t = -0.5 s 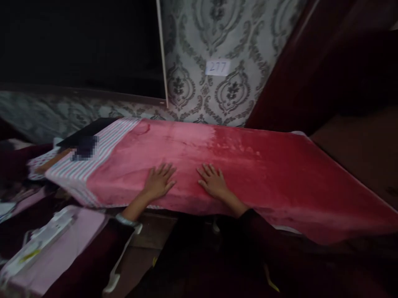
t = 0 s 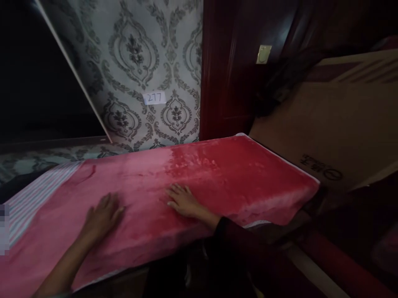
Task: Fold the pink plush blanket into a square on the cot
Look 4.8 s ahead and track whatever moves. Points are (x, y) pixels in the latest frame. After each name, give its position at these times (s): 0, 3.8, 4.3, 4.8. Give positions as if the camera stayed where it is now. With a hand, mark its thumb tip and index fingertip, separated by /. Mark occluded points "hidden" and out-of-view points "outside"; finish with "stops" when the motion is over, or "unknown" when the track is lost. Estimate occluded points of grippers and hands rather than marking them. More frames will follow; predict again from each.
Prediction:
right hand: (168, 203)/(165, 191) (267, 153)/(267, 150) (232, 175)/(228, 167) (261, 173)/(261, 167)

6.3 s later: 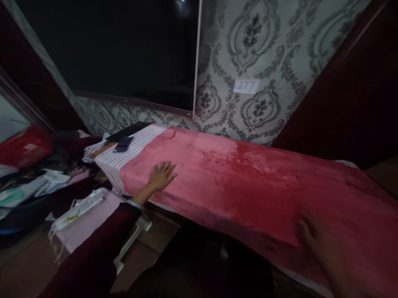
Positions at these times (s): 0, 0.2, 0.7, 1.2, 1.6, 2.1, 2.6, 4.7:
pink plush blanket: (239, 186) (239, 186) (239, 186) (237, 180) (235, 179) (232, 183) (235, 186) (246, 160)
left hand: (175, 175)/(175, 166) (156, 162)/(155, 157) (147, 152)/(146, 149) (150, 149)/(148, 148) (144, 139)/(145, 137) (134, 126)/(136, 126) (130, 112)/(133, 110) (118, 68)/(121, 65)

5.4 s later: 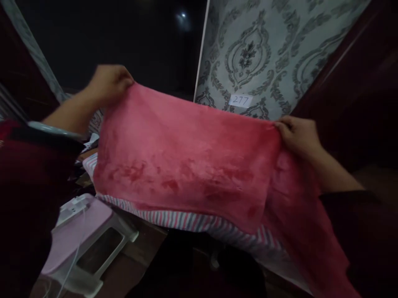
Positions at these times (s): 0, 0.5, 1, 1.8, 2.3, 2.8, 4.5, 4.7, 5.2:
pink plush blanket: (221, 166) (211, 176) (204, 178) (216, 171) (227, 175) (229, 176) (216, 176) (215, 176) (220, 176)
left hand: (130, 81)/(133, 82) (155, 127)/(155, 128) (158, 141)/(156, 140) (138, 165)/(133, 168) (137, 170)/(134, 170) (135, 167)/(132, 168) unknown
right hand: (274, 122)/(269, 126) (227, 139)/(226, 140) (218, 150)/(217, 153) (222, 183)/(217, 184) (219, 195)/(217, 186) (223, 193)/(220, 194) (375, 228)/(381, 227) (377, 231)/(381, 232) (389, 224)/(389, 222)

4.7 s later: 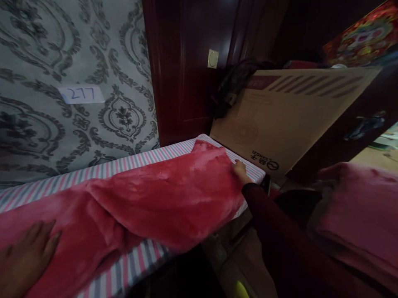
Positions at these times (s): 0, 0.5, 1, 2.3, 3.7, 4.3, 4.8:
pink plush blanket: (124, 211) (127, 209) (99, 224) (86, 241) (106, 220) (87, 234) (85, 244)
right hand: (232, 163)/(233, 162) (232, 157)/(232, 156) (152, 160)/(144, 159) (209, 208)/(207, 194) (219, 187)/(216, 185) (213, 188)/(215, 187) (213, 190)/(217, 189)

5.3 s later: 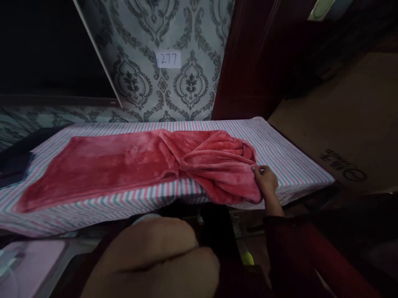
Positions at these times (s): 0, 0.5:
pink plush blanket: (155, 164) (148, 159)

